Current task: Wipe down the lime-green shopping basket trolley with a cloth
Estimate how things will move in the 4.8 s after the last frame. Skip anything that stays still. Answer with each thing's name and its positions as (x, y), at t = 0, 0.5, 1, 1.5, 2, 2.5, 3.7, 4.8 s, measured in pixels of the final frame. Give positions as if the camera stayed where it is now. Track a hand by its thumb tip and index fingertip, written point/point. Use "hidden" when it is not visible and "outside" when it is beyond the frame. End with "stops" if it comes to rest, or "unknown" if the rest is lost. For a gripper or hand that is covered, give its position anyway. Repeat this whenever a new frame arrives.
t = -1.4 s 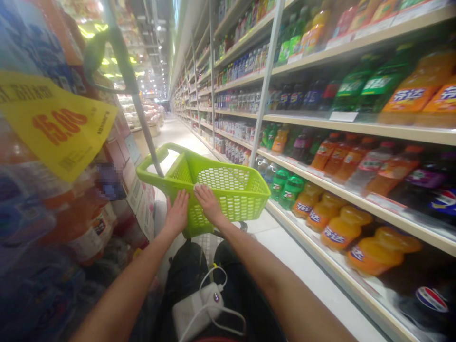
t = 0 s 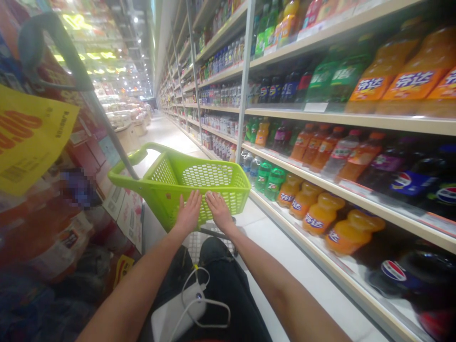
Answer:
small white cloth: (209, 194) (219, 188) (234, 192) (244, 204) (232, 201) (224, 194) (202, 192) (190, 203)
left hand: (194, 211)/(202, 196) (205, 209)/(212, 196) (214, 210)/(222, 197) (219, 211)/(227, 200) (217, 210)/(224, 199) (207, 208)/(214, 195) (187, 212)/(194, 196) (172, 215)/(179, 199)
right hand: (211, 206)/(204, 199) (220, 202)/(213, 193) (236, 206)/(229, 197) (245, 214)/(238, 204) (236, 213)/(228, 204) (225, 206)/(217, 198) (204, 204)/(196, 197) (195, 213)/(186, 207)

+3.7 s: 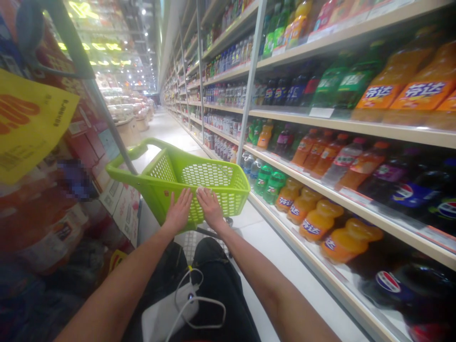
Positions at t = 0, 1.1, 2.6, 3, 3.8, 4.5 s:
small white cloth: (200, 191) (188, 201) (156, 188) (153, 197) (151, 214) (158, 181)
left hand: (184, 210)/(192, 194) (169, 213)/(177, 196) (145, 213)/(151, 196) (137, 217)/(142, 199) (128, 223)/(133, 204) (135, 200)/(139, 182)
right hand: (202, 203)/(195, 195) (192, 212)/(183, 205) (163, 204)/(151, 196) (160, 210)/(150, 204) (155, 224)/(147, 220) (164, 193)/(155, 185)

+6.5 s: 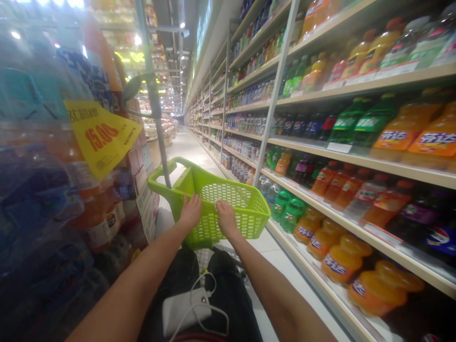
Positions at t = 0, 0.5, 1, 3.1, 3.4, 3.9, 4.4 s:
small white cloth: (218, 203) (229, 204) (235, 204) hidden (235, 200) (227, 199) (216, 198)
left hand: (197, 211)/(201, 198) (204, 214)/(209, 200) (217, 216)/(224, 202) (247, 211)/(245, 194) (202, 202)/(202, 191) (194, 206)/(199, 192) (193, 208)/(198, 195)
right hand: (220, 210)/(214, 202) (231, 212)/(224, 203) (239, 214)/(232, 204) unknown

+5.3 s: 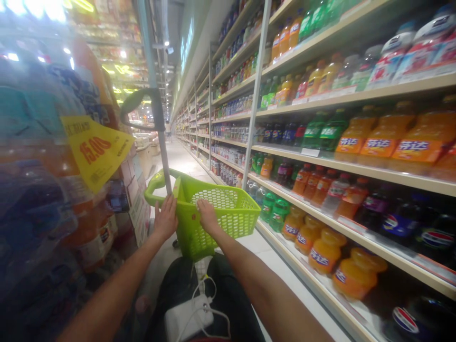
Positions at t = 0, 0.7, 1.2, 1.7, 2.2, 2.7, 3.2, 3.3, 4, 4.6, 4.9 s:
small white cloth: (199, 202) (159, 152) (164, 185) (170, 188) (171, 186) (173, 192) (180, 196) (187, 199) (195, 201) (203, 205) (203, 204)
left hand: (174, 216)/(176, 199) (163, 200)/(157, 180) (162, 209)/(159, 190) (167, 211)/(162, 193) (169, 210)/(164, 192) (170, 211)/(166, 193) (170, 213)/(169, 195) (168, 213)/(168, 196) (174, 214)/(180, 200) (179, 214)/(182, 200) (184, 216)/(188, 202)
right hand: (200, 212)/(195, 201) (165, 167)/(155, 157) (170, 196)/(160, 192) (175, 199)/(166, 194) (177, 198)/(167, 191) (178, 204)/(169, 197) (186, 208)/(178, 199) (193, 209)/(184, 200) (197, 210)/(191, 200) (204, 210)/(198, 203) (205, 210)/(200, 203)

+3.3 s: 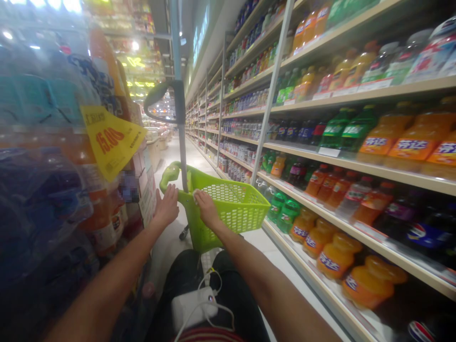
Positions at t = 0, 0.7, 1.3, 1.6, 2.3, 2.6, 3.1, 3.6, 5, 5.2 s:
small white cloth: (196, 193) (203, 196) (211, 200) (212, 199) (215, 201) (215, 201) (223, 203) (234, 205) (241, 204) (231, 204)
left hand: (177, 205)/(178, 188) (183, 207)/(189, 194) (187, 207)/(191, 194) (192, 210)/(197, 196) (198, 218)/(200, 199) (201, 218)/(205, 202) (211, 215)/(214, 203) (219, 216)/(221, 203) (224, 219)/(227, 206) (220, 218)/(224, 205)
right hand: (201, 203)/(193, 194) (205, 204)/(200, 195) (212, 205)/(207, 198) (213, 205)/(208, 198) (217, 206)/(210, 202) (218, 206)/(212, 201) (227, 210)/(221, 202) (238, 212)/(232, 203) (245, 214)/(239, 204) (235, 213)/(229, 204)

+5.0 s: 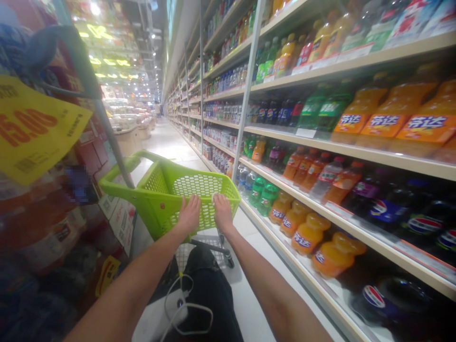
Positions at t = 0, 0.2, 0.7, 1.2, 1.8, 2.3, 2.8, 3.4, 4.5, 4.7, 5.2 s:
small white cloth: (215, 197) (204, 197) (193, 198) (188, 197) (179, 196) (162, 193) (140, 191) (123, 161) (119, 174) (119, 171) (134, 201)
left hand: (195, 215)/(200, 200) (190, 214)/(195, 200) (178, 212)/(182, 197) (164, 212)/(168, 195) (150, 212)/(153, 195) (136, 213)/(138, 194) (124, 210)/(125, 190) (120, 199)/(117, 179) (117, 199)/(113, 176) (119, 202)/(113, 180) (129, 220)/(126, 200)
right hand: (219, 207)/(213, 196) (208, 207)/(201, 197) (199, 207)/(192, 196) (192, 206)/(186, 196) (183, 205)/(177, 194) (166, 204)/(158, 191) (146, 201)/(138, 190) (130, 176)/(118, 164) (129, 187)/(115, 180) (127, 184)/(113, 177) (142, 212)/(131, 207)

